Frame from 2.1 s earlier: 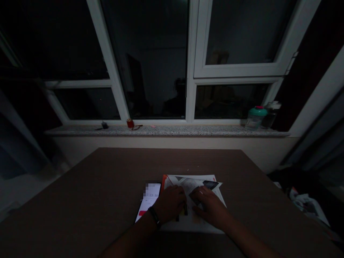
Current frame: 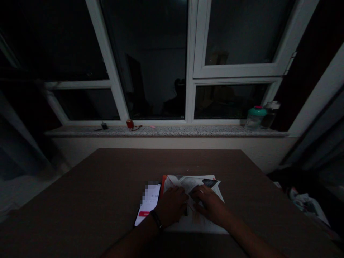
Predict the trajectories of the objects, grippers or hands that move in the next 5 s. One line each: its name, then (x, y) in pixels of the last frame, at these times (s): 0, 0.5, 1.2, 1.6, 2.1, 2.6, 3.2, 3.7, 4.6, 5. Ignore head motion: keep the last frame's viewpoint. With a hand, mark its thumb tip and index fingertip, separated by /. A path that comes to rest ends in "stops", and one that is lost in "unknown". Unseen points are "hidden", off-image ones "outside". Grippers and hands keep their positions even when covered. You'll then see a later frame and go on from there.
left hand: (185, 206)/(189, 202) (185, 205)/(188, 202) (185, 205)/(187, 204) (185, 206)/(188, 201) (185, 205)/(187, 202) (185, 205)/(188, 201) (187, 206)/(188, 206) (188, 209)/(192, 206) (189, 212)/(194, 206) (192, 217)/(193, 214)
right hand: (198, 206)/(192, 200) (196, 208)/(192, 200) (197, 210)/(193, 203) (196, 209)/(190, 199) (194, 207)/(192, 200) (193, 202)/(191, 200) (196, 203)/(190, 196) (195, 200)/(191, 194) (198, 196)/(193, 194) (198, 203)/(191, 198)

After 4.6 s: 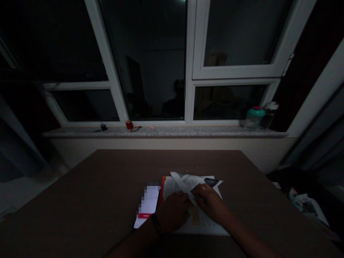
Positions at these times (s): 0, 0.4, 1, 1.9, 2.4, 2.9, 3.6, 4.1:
left hand: (188, 213)/(194, 208) (192, 219)/(193, 215) (188, 211)/(190, 211) (187, 208)/(187, 210) (187, 209)/(188, 210) (188, 214)/(193, 210) (179, 200)/(180, 201) (193, 217)/(192, 219)
right hand: (197, 197)/(192, 195) (197, 204)/(191, 199) (196, 204)/(190, 201) (196, 209)/(192, 203) (197, 213)/(192, 202) (198, 212)/(192, 204) (198, 211)/(193, 204) (198, 205)/(192, 203)

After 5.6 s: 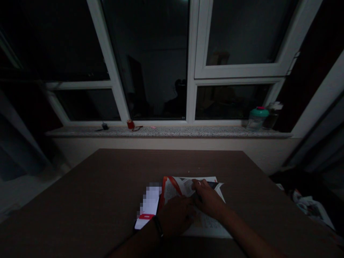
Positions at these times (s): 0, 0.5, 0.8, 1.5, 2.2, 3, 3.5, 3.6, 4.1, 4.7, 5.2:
small pink eraser-like item: hidden hidden hidden hidden hidden hidden (207, 185) (207, 185) (200, 192) (198, 189) (198, 189)
left hand: (192, 221)/(195, 219) (193, 220)/(195, 218) (194, 221)/(196, 217) (194, 225)/(197, 215) (197, 222)/(200, 207) (186, 201)/(188, 195) (189, 205)/(193, 196) (190, 205)/(192, 197) (189, 207)/(189, 203) (190, 209)/(192, 204) (190, 209)/(192, 203)
right hand: (199, 199)/(192, 190) (198, 195)/(192, 186) (199, 194)/(195, 188) (199, 196)/(193, 189) (202, 192)/(200, 189) (199, 196)/(199, 199) (204, 194)/(197, 192) (206, 193)/(197, 191) (200, 198)/(195, 191) (197, 193)/(195, 187) (197, 195)/(195, 189)

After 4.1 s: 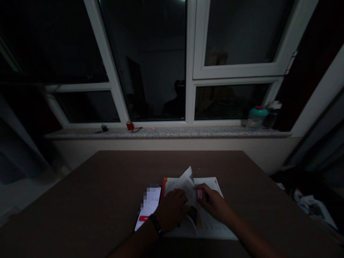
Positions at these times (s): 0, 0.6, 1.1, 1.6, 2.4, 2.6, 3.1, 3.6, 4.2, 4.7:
left hand: (189, 208)/(189, 204) (190, 211)/(192, 205) (190, 211)/(193, 204) (190, 211)/(192, 205) (192, 214)/(194, 202) (190, 215)/(192, 198) (187, 215)/(191, 197) (191, 216)/(193, 198) stops
right hand: (200, 199)/(196, 192) (197, 194)/(196, 188) (197, 196)/(196, 190) (198, 198)/(195, 192) (199, 197)/(195, 189) (201, 196)/(196, 186) (198, 193)/(198, 193) (198, 198)/(200, 197) stops

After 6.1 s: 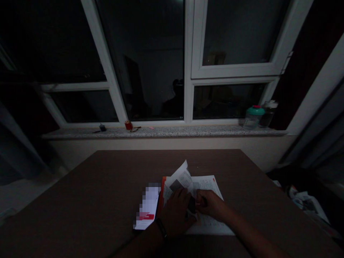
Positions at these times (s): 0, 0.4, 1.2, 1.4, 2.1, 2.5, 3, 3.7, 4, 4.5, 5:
left hand: (194, 221)/(193, 197) (195, 224)/(194, 197) (193, 216)/(192, 195) (193, 218)/(192, 195) (187, 210)/(192, 194) (187, 211)/(192, 195) (189, 215)/(192, 195) (191, 216)/(192, 195) (192, 216)/(193, 195) (192, 217)/(193, 195) (193, 213)/(193, 208)
right hand: (198, 208)/(200, 206) (199, 208)/(200, 207) (196, 205)/(198, 203) (196, 209)/(198, 206) (199, 217)/(199, 212) (195, 201)/(198, 200) (197, 202)/(197, 201) (197, 204)/(196, 202) (197, 204)/(197, 202) (197, 201)/(196, 201) (199, 210)/(198, 209)

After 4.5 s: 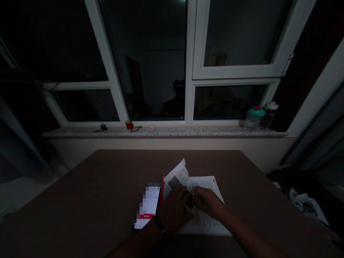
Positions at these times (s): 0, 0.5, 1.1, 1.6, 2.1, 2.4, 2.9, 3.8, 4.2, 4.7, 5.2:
folded printed paper sheet: (180, 183) (185, 188) (186, 188) (186, 188) (185, 188) (186, 188) (187, 193) stops
small pink eraser-like item: (196, 199) (197, 208) hidden hidden (197, 196) (198, 195) (198, 195) hidden hidden hidden (199, 190)
left hand: (193, 217)/(193, 195) (193, 214)/(193, 208) (194, 215)/(193, 204) (194, 215)/(193, 204) (192, 216)/(195, 201) (194, 220)/(195, 202) (193, 217)/(195, 212) (192, 218)/(196, 210) (193, 218)/(196, 211) (193, 219)/(197, 208) (190, 217)/(196, 200)
right hand: (197, 202)/(196, 202) (199, 211)/(198, 210) (198, 202)/(199, 203) (199, 202)/(199, 203) (198, 196)/(199, 197) (200, 195)/(200, 198) (200, 196)/(200, 198) (198, 195)/(197, 199) (198, 198)/(198, 202) (197, 191)/(197, 194) (201, 192)/(200, 193)

